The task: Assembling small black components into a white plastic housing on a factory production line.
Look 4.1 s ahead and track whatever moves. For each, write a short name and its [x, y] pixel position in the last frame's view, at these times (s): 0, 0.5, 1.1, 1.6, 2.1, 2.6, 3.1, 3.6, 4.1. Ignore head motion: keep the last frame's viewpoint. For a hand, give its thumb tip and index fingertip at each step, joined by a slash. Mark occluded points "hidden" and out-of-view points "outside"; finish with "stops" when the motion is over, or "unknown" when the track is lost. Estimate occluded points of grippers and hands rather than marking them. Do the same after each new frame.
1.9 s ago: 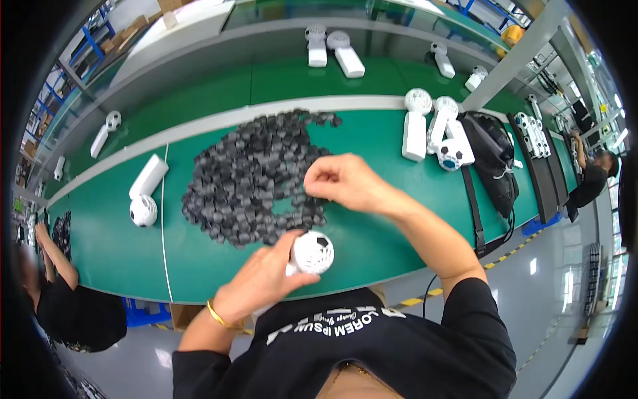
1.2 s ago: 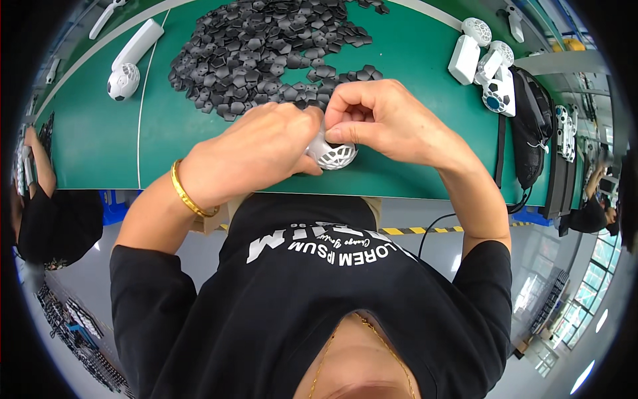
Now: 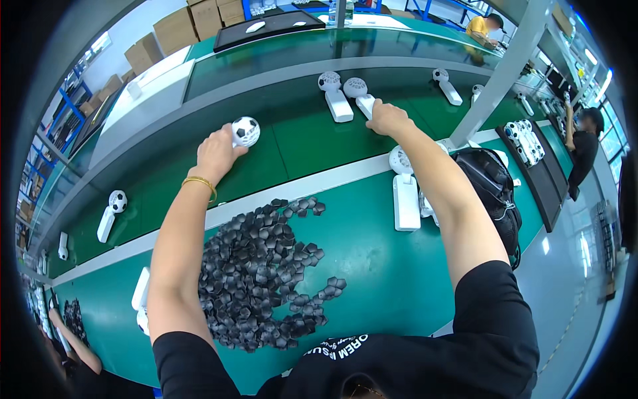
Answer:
white soccer-ball handheld fan: [240, 135] [232, 161] stops
white soccer-ball handheld fan: [363, 100] [357, 131] [304, 348] [247, 339] [235, 335] [251, 329] [274, 330] [284, 338] [249, 342]
black pentagon plastic piece: hidden hidden hidden [297, 299] [299, 319] [301, 343] [310, 350] [323, 360] [292, 360]
left hand: [241, 152]/[230, 130] [276, 189]/[259, 159] [289, 379]/[307, 350] [258, 364]/[266, 331] [242, 349]/[257, 325] [267, 343]/[274, 320] [291, 345]/[288, 321] [301, 361]/[298, 337] [269, 361]/[265, 330]
right hand: [369, 124]/[381, 106] [391, 162]/[399, 129] [336, 289]/[327, 267] [305, 298]/[299, 292] [309, 299]/[300, 296] [307, 340]/[302, 335] [312, 350]/[310, 342] [322, 354]/[323, 344] [306, 285]/[294, 279]

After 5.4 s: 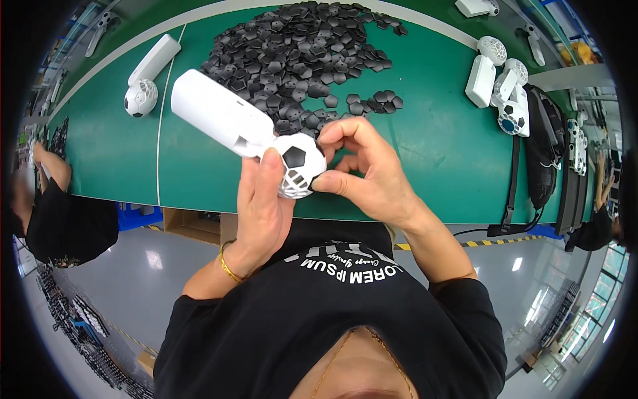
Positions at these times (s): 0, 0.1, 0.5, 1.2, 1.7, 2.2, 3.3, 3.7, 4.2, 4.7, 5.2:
white soccer-ball handheld fan: [249, 132] [250, 135] [221, 130] [230, 107] [244, 117] [264, 132] [321, 159] [318, 160] [326, 145] [331, 157] [330, 151]
black pentagon plastic piece: [294, 157] [292, 158] [243, 130] [236, 84] [244, 93] hidden hidden hidden hidden hidden hidden
black pentagon plastic piece: [315, 183] [313, 184] [272, 151] [270, 93] [277, 103] [291, 130] hidden hidden hidden hidden hidden
black pentagon plastic piece: hidden hidden [304, 92] [293, 124] [287, 144] [300, 167] [334, 121] [325, 121] [326, 84] [330, 89] [325, 83]
black pentagon plastic piece: hidden hidden hidden hidden hidden hidden hidden hidden [371, 93] [346, 119] [341, 112]
left hand: [259, 149]/[284, 130] [258, 151]/[283, 133] [214, 132]/[246, 112] [207, 95]/[250, 76] [215, 104]/[263, 85] [231, 115]/[287, 95] [348, 169]/[334, 100] [340, 167]/[326, 100] [346, 132]/[312, 83] [355, 135]/[317, 87] [352, 130]/[309, 82]
right hand: [313, 181]/[323, 142] [312, 183]/[318, 143] [311, 98]/[311, 86] [294, 129]/[299, 121] [296, 135]/[310, 91] [301, 159]/[284, 91] [380, 32]/[383, 26] [386, 28]/[385, 27] [385, 90]/[378, 91] [353, 114]/[353, 110] [344, 117]/[352, 107]

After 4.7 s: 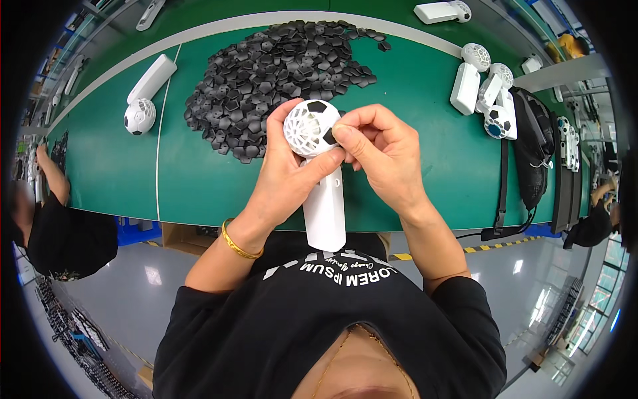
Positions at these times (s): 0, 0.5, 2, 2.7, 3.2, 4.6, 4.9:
white soccer-ball handheld fan: [319, 172] [318, 166] outside hidden hidden hidden hidden
white soccer-ball handheld fan: [469, 80] [469, 80] [475, 72] [349, 122] [302, 187] [319, 193] [317, 189]
black pentagon plastic piece: hidden hidden hidden hidden hidden [381, 104] [370, 121]
left hand: [341, 150]/[305, 105] [338, 146]/[297, 101] outside [339, 147]/[315, 98] [311, 165]/[298, 131] [339, 188]/[328, 141] [334, 176]/[324, 139]
right hand: [337, 130]/[337, 127] [330, 133]/[337, 123] [447, 81]/[461, 54] [364, 158]/[364, 125] [375, 118]/[372, 107] [386, 108]/[387, 98] [381, 108]/[383, 100]

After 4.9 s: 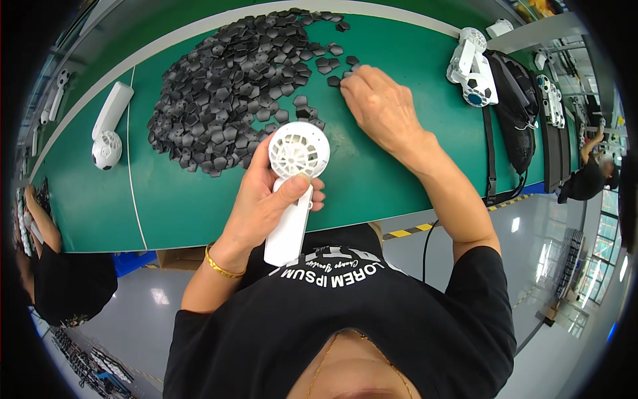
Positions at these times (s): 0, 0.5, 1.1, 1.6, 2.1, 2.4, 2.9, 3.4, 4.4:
white soccer-ball handheld fan: [293, 192] [291, 190] [289, 195] [293, 195] [291, 195] [295, 196] [301, 200] [306, 202] [295, 201]
black pentagon plastic piece: [339, 110] [317, 157] [308, 161] [314, 169] [312, 164] [321, 176] hidden hidden hidden
black pentagon plastic piece: hidden [355, 102] [355, 102] [355, 102] [346, 102] [326, 143] [333, 157] [345, 166] hidden
left hand: [308, 176]/[293, 137] [295, 160]/[293, 136] [288, 163]/[289, 141] [296, 173]/[291, 144] [295, 168]/[292, 141] [304, 179]/[295, 139] [320, 195]/[300, 139] [332, 204]/[308, 138] [321, 203]/[303, 150]
right hand: [349, 93]/[350, 85] [327, 152]/[323, 154] [310, 154]/[321, 142] [326, 138]/[330, 124] [346, 102]/[353, 99] [328, 131]/[329, 130] [328, 151]/[334, 143] [352, 100]/[358, 95] [344, 106]/[345, 108]

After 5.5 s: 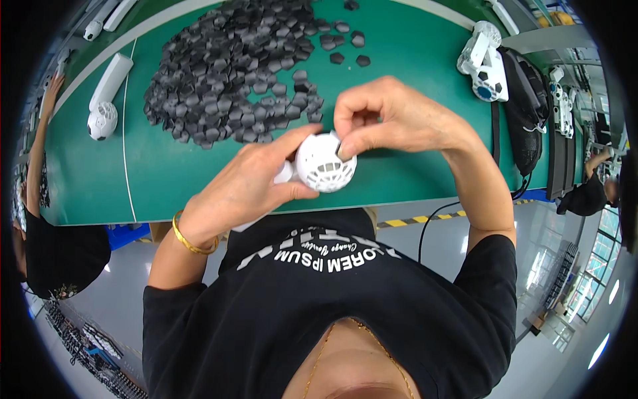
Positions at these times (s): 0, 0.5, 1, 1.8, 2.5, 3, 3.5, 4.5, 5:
white soccer-ball handheld fan: [302, 175] [306, 172] [301, 169] [307, 167] [305, 170] [308, 170] [306, 164] outside outside
black pentagon plastic piece: [363, 61] [363, 61] [356, 66] [325, 162] [314, 173] [328, 164] [322, 162] hidden hidden
left hand: [313, 194]/[318, 129] [310, 197]/[319, 135] [303, 188]/[305, 139] [290, 163]/[278, 152] [290, 157]/[285, 152] [292, 158]/[283, 150] [285, 154]/[277, 152] outside outside
right hand: [341, 159]/[355, 141] [340, 166]/[356, 148] [358, 63]/[376, 62] [326, 151]/[328, 147] [327, 164]/[335, 154] [335, 151]/[343, 140] [325, 147]/[334, 130] unknown

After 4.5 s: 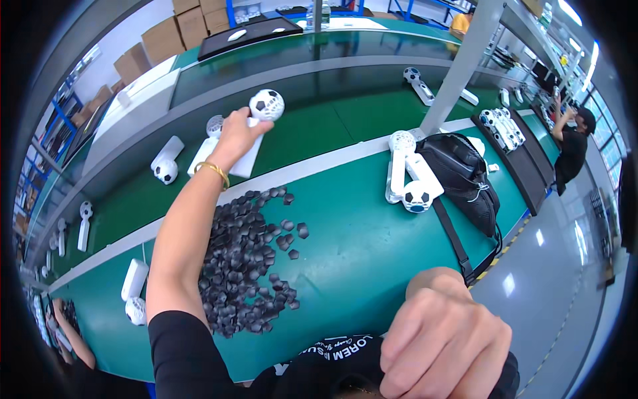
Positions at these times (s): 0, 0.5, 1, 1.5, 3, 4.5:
white soccer-ball handheld fan: [254, 132] [267, 136] [267, 136] [267, 136] [267, 136] hidden
white soccer-ball handheld fan: [166, 160] [166, 160] [165, 163] [185, 319] [260, 318] [247, 318]
left hand: [265, 129]/[251, 123] [213, 140]/[197, 127] [173, 157]/[171, 155] [199, 306]/[198, 265] [279, 342]/[282, 312] [273, 330]/[272, 304]
right hand: outside/[451, 379] [343, 359]/[389, 344] outside [263, 354]/[242, 301] [334, 228]/[328, 220] [291, 237]/[292, 233]

